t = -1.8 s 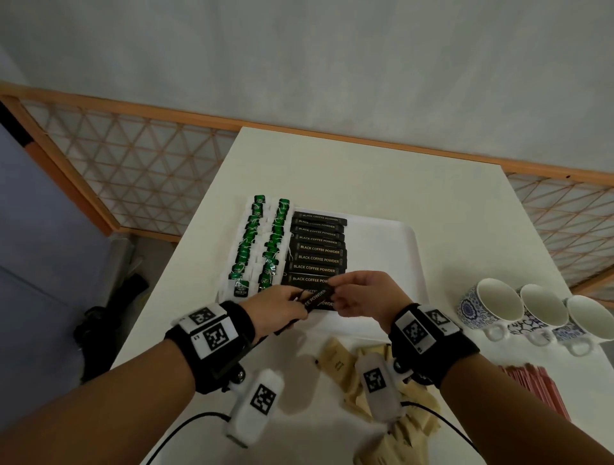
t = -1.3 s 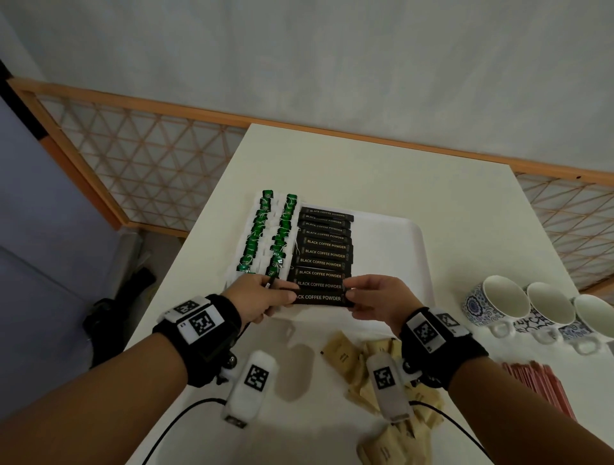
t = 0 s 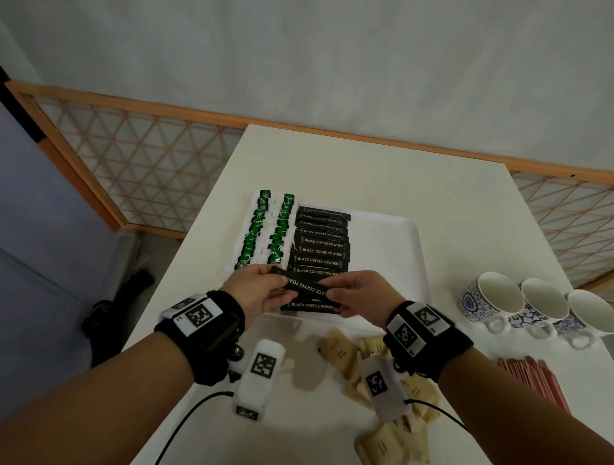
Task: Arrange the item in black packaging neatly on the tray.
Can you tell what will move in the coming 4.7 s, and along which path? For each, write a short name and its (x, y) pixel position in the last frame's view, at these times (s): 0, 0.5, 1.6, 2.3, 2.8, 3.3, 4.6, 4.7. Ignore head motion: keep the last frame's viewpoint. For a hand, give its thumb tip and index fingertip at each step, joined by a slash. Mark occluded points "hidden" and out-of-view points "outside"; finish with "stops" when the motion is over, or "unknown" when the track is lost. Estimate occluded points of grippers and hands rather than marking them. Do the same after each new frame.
black coffee stick sachet: (306, 286) (337, 305) (322, 312) stops
left hand: (286, 279)/(285, 274) (315, 277)/(313, 269) (296, 299)/(304, 293) (304, 304)/(317, 294) (307, 300)/(317, 284) (311, 302)/(321, 283) (319, 282)/(326, 262) (329, 291)/(339, 271)
right hand: (327, 291)/(318, 285) (320, 283)/(324, 282) (342, 306)/(337, 305) (350, 305)/(345, 293) (359, 295)/(353, 283) (348, 295)/(348, 280) (363, 263)/(360, 241) (372, 272)/(359, 255)

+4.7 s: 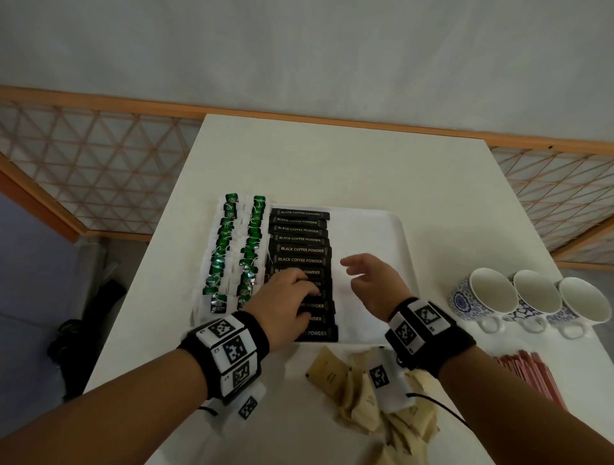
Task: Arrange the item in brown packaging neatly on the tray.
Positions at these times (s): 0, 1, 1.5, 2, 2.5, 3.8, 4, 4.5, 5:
bunch of brown sugar packets: (376, 403) (377, 397) (338, 374) (340, 385) (329, 384) stops
left hand: (313, 308)/(321, 283) outside/(391, 373) (341, 448)/(353, 377) (328, 457)/(339, 370) (324, 428)/(342, 375) (309, 315)/(305, 306) (311, 299)/(312, 285) (322, 260)/(340, 264) (333, 242)/(334, 240)
right hand: (357, 281)/(342, 262) outside/(404, 368) (358, 459)/(346, 375) outside/(354, 374) (351, 405)/(325, 357) (360, 297)/(344, 289) (345, 288)/(331, 279) (315, 230)/(310, 246) (343, 245)/(329, 225)

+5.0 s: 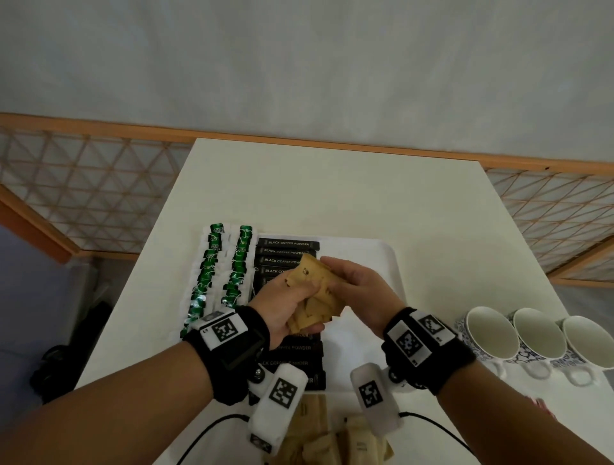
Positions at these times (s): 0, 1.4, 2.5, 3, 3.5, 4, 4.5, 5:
brown sugar packet: hidden hidden hidden (318, 248) (323, 246) (312, 269) (339, 276) (333, 275)
left hand: (319, 281)/(321, 276) (292, 257)/(292, 250) (299, 251)/(299, 250) (301, 250)/(307, 251) (299, 250)/(306, 254) (301, 254)/(305, 253) (276, 255)/(287, 255) (285, 255)/(292, 261)
right hand: (330, 284)/(315, 262) (348, 250)/(343, 247) (340, 240)/(344, 237) (325, 247)/(324, 248) (333, 247)/(333, 245) (318, 278)/(317, 262) (347, 271)/(352, 256) (338, 270)/(345, 255)

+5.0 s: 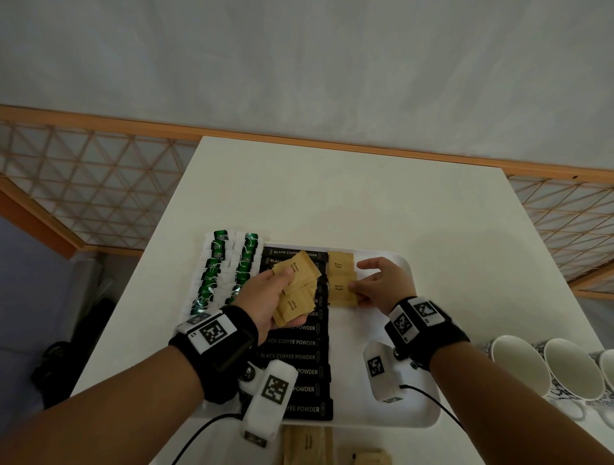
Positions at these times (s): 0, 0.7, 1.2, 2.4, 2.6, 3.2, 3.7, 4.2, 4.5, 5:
brown sugar packet: hidden (325, 279) (357, 295) (344, 323) stops
brown sugar packet: hidden hidden hidden (327, 291) (325, 294) (353, 357) (347, 366) stops
brown sugar packet: hidden hidden hidden hidden hidden (304, 294) (308, 309) (299, 312) (313, 320) (345, 370)
brown sugar packet: hidden hidden hidden hidden hidden (285, 278) (281, 292) (274, 296) (283, 303) (304, 323)
left hand: (292, 268)/(300, 274) (315, 279)/(312, 285) (296, 293)/(303, 276) (312, 288)/(311, 267) (311, 280)/(305, 266) (298, 296)/(297, 276) (297, 306)/(295, 290) (287, 311)/(287, 291) (298, 318)/(301, 299) (312, 328)/(316, 317)
right hand: (349, 284)/(357, 268) (324, 271)/(326, 256) (366, 278)/(353, 272) (326, 281)/(327, 278) (331, 283)/(331, 285) (362, 355)/(367, 349) (358, 355)/(366, 347) (366, 333)/(363, 310) (355, 316)/(350, 306) (351, 350)/(348, 348)

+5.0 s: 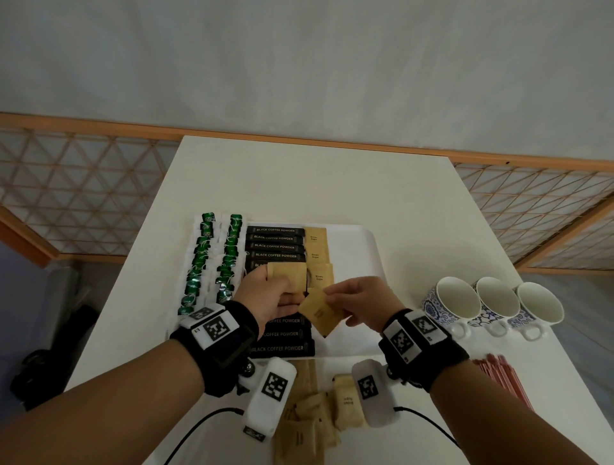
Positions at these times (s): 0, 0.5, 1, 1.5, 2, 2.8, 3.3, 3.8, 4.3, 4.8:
brown sugar packet: (322, 312) (327, 330) (320, 327) (321, 324) (327, 330) stops
brown sugar packet: (287, 276) (286, 283) (279, 286) (287, 290) (315, 315) (329, 334) stops
left hand: (294, 280)/(296, 272) (279, 280)/(283, 275) (270, 284)/(278, 282) (278, 299)/(282, 284) (303, 311)/(305, 296) (306, 324)/(309, 310) (308, 321)/(304, 299) (310, 317)/(307, 296) (310, 308)/(308, 290) (312, 303)/(309, 285)
right hand: (327, 296)/(324, 294) (336, 315)/(337, 311) (321, 333)/(314, 318) (321, 318)/(317, 306) (319, 303)/(312, 303) (341, 326)/(338, 325) (343, 312)/(338, 291) (342, 305)/(340, 286) (342, 301)/(341, 284) (339, 294)/(340, 276)

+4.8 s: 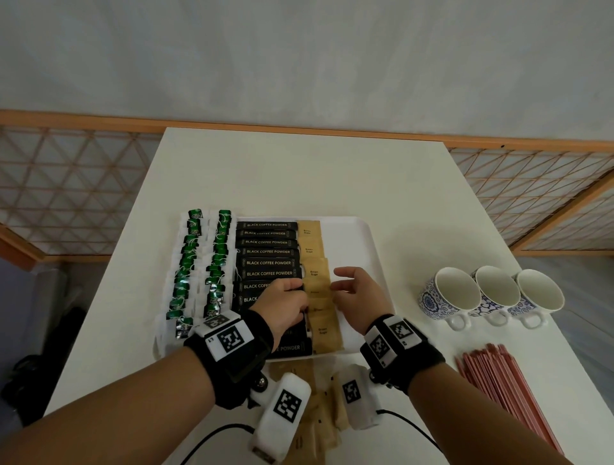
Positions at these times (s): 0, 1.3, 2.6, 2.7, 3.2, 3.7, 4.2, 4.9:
bunch of brown sugar packets: (315, 403) (315, 403) (310, 408) (309, 406) (313, 415) (301, 371) (305, 342) (285, 300)
left hand: (307, 300)/(304, 281) (293, 338)/(296, 318) (307, 449)/(280, 373) (308, 452)/(280, 373) (305, 451)/(301, 392) (297, 387)/(305, 361) (323, 356)/(328, 345) (294, 290)/(301, 292)
right hand: (335, 290)/(335, 271) (350, 353)/(337, 342) (326, 434)/(317, 410) (320, 433)/(314, 383) (314, 439)/(314, 399) (318, 391)/(321, 369) (324, 333)/(325, 323) (330, 296)/(322, 286)

